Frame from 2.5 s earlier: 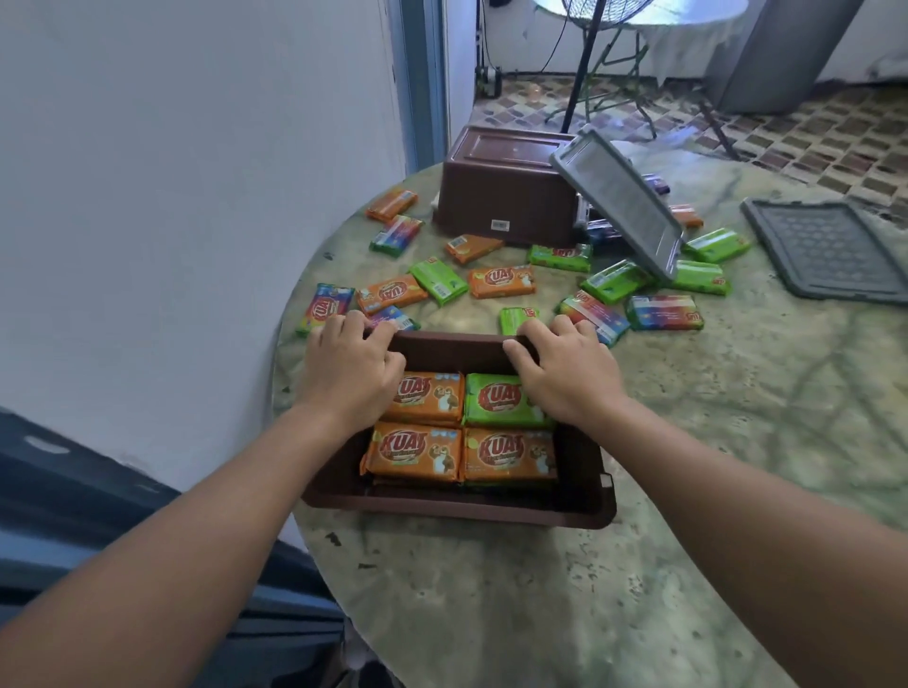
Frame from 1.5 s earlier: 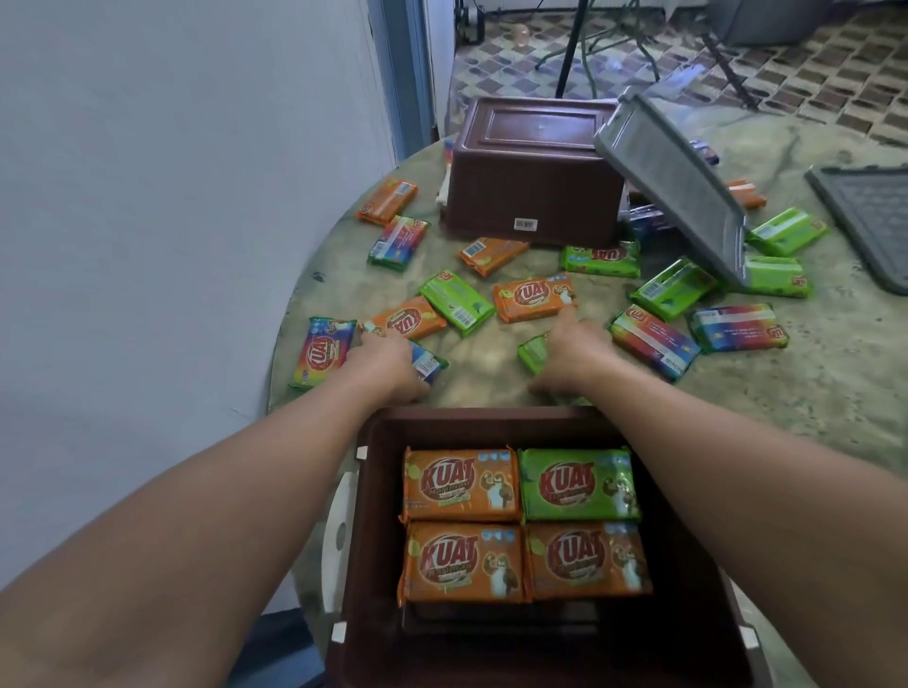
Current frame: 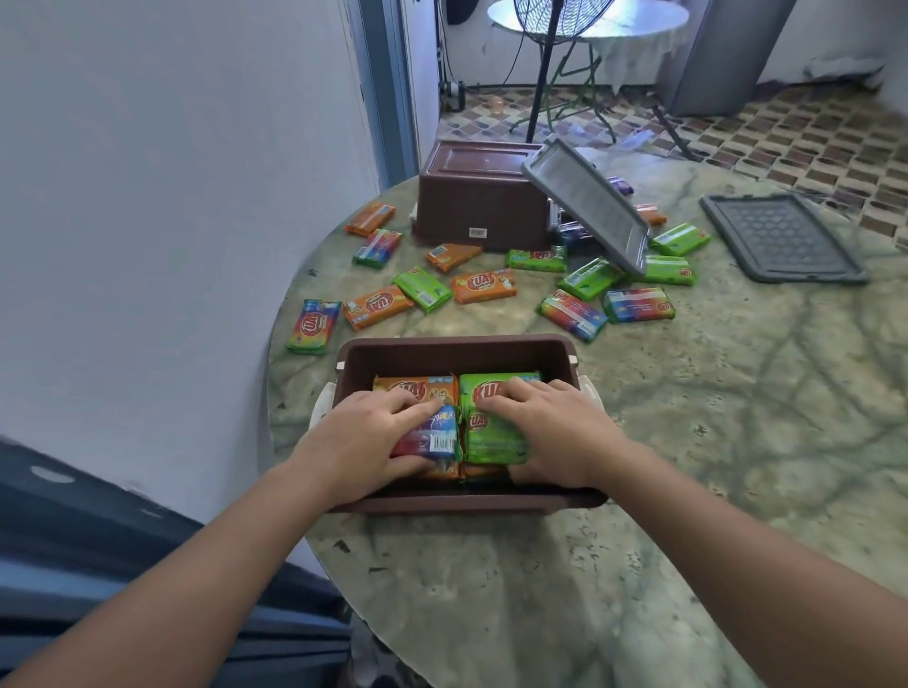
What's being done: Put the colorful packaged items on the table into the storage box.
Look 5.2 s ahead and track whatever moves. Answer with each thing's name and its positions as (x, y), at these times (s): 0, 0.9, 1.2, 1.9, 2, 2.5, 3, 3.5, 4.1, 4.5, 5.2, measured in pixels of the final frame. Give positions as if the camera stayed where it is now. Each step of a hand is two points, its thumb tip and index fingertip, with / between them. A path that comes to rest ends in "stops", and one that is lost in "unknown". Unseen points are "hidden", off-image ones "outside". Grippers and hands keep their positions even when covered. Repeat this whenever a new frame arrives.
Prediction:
green KUAT packet: (502, 437) (500, 437) (500, 436) (501, 406) (499, 420) (495, 440) (495, 443) (495, 442) (504, 445) stops
left hand: (433, 457)/(438, 393) (432, 415)/(445, 402) (442, 476)/(438, 402) (438, 471)/(443, 407) (441, 471)/(443, 408) (440, 470)/(443, 405) (440, 469)/(443, 405) (441, 465)/(446, 404) (368, 308)/(360, 321) (338, 324)/(312, 314) (338, 330)/(298, 312)
right hand: (499, 469)/(472, 390) (497, 468)/(473, 388) (495, 467)/(473, 388) (498, 417)/(499, 386) (497, 412)/(499, 387) (485, 425)/(465, 390) (492, 472)/(484, 404) (488, 472)/(477, 411) (424, 350)/(429, 341) (387, 323)/(388, 306) (376, 336)/(384, 299)

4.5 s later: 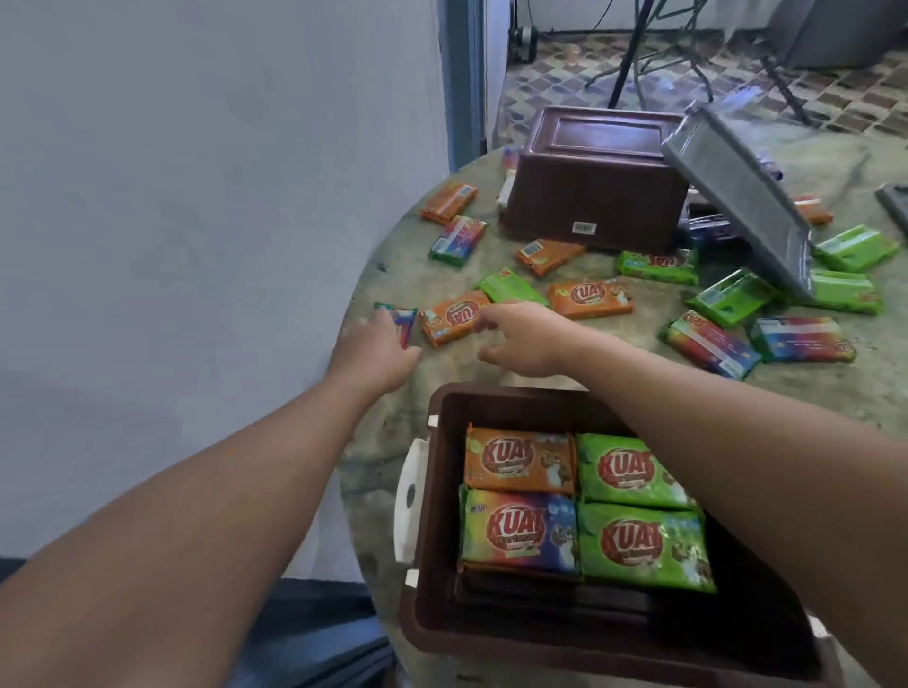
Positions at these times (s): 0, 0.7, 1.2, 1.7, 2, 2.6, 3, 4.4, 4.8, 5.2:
rainbow KUAT packet: (393, 326) (387, 325) (437, 280) (537, 466) (537, 458) (533, 455) (536, 457) (528, 450) stops
orange KUAT packet: (457, 316) (458, 334) (539, 295) (663, 453) (673, 469) (656, 446) (635, 454) stops
green KUAT packet: (512, 289) (512, 289) (512, 289) (512, 289) (512, 289) (512, 289) (512, 289) (516, 293) (512, 301) (522, 318)
orange KUAT packet: (589, 296) (589, 296) (589, 296) (589, 296) (589, 296) (589, 296) (589, 296) (589, 294) (583, 300) (581, 335)
left hand: (417, 344)/(385, 327) (412, 344)/(366, 318) (477, 305)/(421, 261) (545, 512)/(558, 414) (546, 496)/(556, 411) (542, 483)/(545, 436) (545, 488)/(546, 442) (524, 319)/(530, 303) (500, 316)/(529, 278) (535, 347)/(519, 303)
right hand: (478, 351)/(477, 325) (456, 355)/(465, 308) (520, 335)/(554, 283) (623, 470)/(672, 438) (654, 446)/(702, 422) (673, 413)/(704, 412) (628, 497)/(628, 409) (584, 335)/(585, 305) (582, 332)/(579, 284) (579, 350)/(595, 306)

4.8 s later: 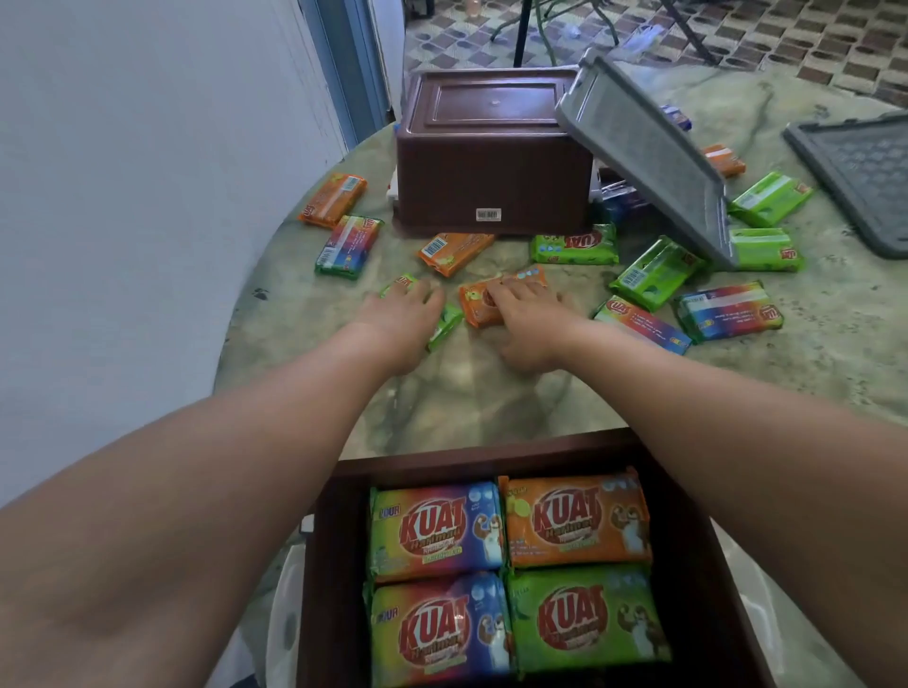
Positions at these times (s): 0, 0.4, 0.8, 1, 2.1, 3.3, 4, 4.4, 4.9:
green KUAT packet: (424, 308) (436, 330) (416, 299) (425, 417) (428, 542) (443, 577) (443, 595) stops
orange KUAT packet: (502, 296) (505, 337) (504, 301) (529, 363) (547, 490) (540, 482) (548, 484) stops
brown storage box: (518, 589) (518, 589) (518, 589) (518, 589) (518, 589) (518, 589) (514, 582) (513, 569) (518, 569)
left hand: (408, 334)/(435, 282) (450, 369)/(425, 318) (453, 338)/(396, 289) (468, 496)/(415, 406) (444, 648)/(417, 593) outside/(475, 587) (375, 554)/(299, 511) (331, 516)/(321, 529) (327, 570)/(305, 564)
right hand: (503, 340)/(493, 282) (502, 362)/(513, 306) (494, 359)/(527, 290) (538, 480)/(569, 376) outside/(557, 549) outside/(538, 565) (676, 506)/(678, 478) (667, 500)/(649, 473) (651, 489)/(639, 460)

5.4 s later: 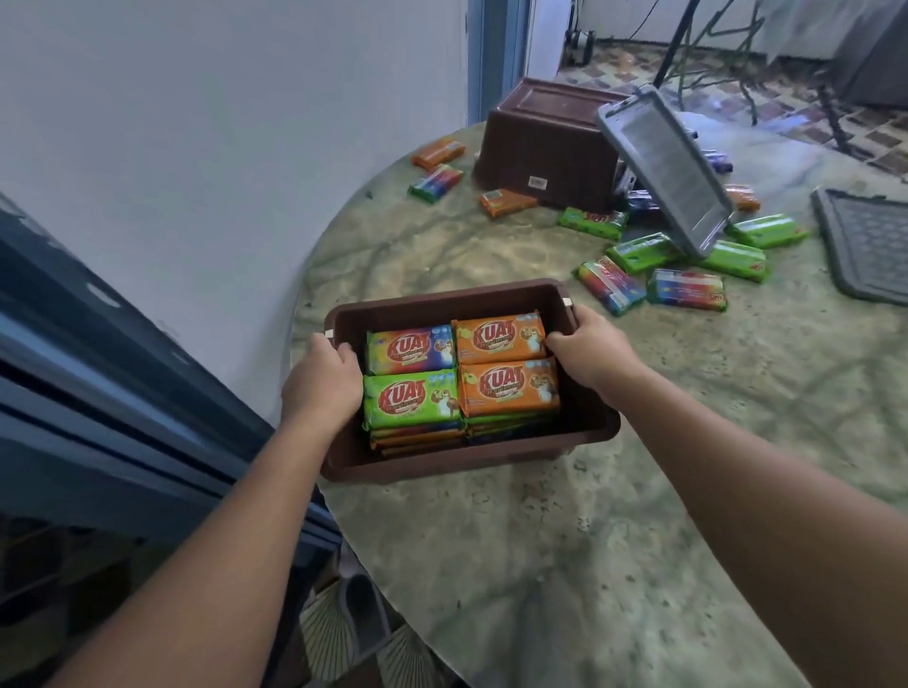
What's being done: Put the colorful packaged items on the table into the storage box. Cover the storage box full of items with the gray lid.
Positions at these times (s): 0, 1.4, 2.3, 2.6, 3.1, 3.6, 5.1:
brown storage box: (464, 383) (525, 448) (620, 489) (652, 497) (745, 492) (833, 491) outside
gray textured lid: (872, 245) (872, 245) (872, 245) (872, 245) (872, 245) (872, 245) outside
left hand: (339, 341)/(330, 352) (386, 474)/(368, 484) (530, 594)/(495, 614) (579, 611)/(539, 629) (751, 629)/(717, 658) (872, 625)/(831, 653) outside
right hand: (552, 333)/(548, 322) (593, 362)/(576, 345) (658, 380)/(631, 366) (685, 385)/(655, 368) (756, 374)/(712, 345) (846, 377)/(805, 362) outside

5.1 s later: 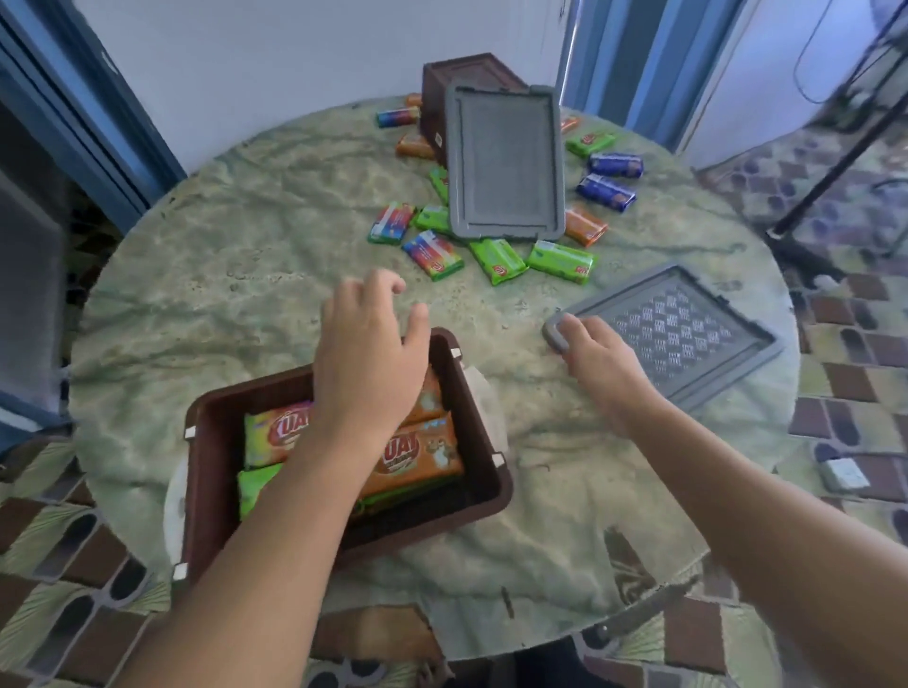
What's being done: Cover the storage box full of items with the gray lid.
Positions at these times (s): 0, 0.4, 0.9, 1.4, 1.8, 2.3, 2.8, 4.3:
gray textured lid: (667, 338) (627, 361) (603, 356) (588, 324) (478, 328) (370, 417) (381, 438) (372, 439)
left hand: (419, 301)/(399, 287) (635, 359)/(584, 343) (594, 344)/(544, 325) (574, 264)/(515, 254) (436, 279)/(371, 279) (265, 396)/(195, 402) (271, 443)/(205, 451) (248, 474)/(197, 442)
right hand: (565, 313)/(559, 338) (718, 309)/(715, 306) (706, 324)/(735, 301) (700, 277)/(719, 297) (581, 288)/(605, 290) (435, 369)/(480, 336) (434, 388)/(473, 345) (461, 383)/(494, 344)

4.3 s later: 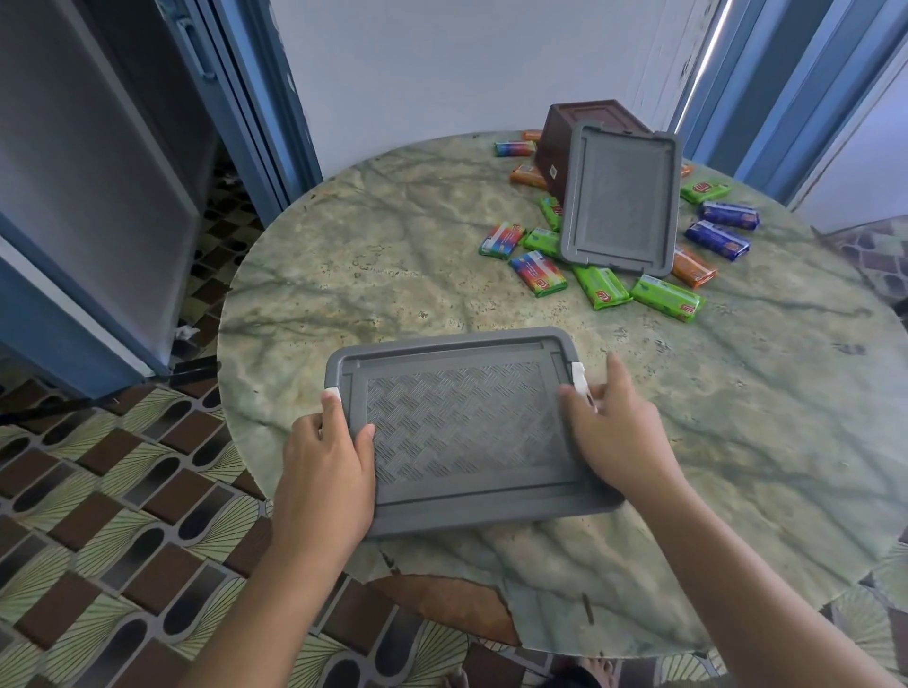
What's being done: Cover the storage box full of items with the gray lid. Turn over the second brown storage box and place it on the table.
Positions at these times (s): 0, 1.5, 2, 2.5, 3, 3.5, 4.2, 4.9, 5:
gray textured lid: (461, 428) (389, 450) stops
gray textured lid: (620, 199) (620, 199) (629, 196) (609, 206) (630, 211) (691, 301) (706, 444) (718, 436) (718, 436)
left hand: (367, 429)/(328, 394) (618, 283)/(614, 288) unknown
right hand: (566, 385)/(598, 356) (707, 242)/(701, 235) (691, 192)/(680, 180) (665, 155)/(658, 131) (678, 140)/(677, 165) (733, 243)/(725, 266) (746, 384)/(758, 389) (760, 248)/(754, 264) (759, 218)/(746, 232)

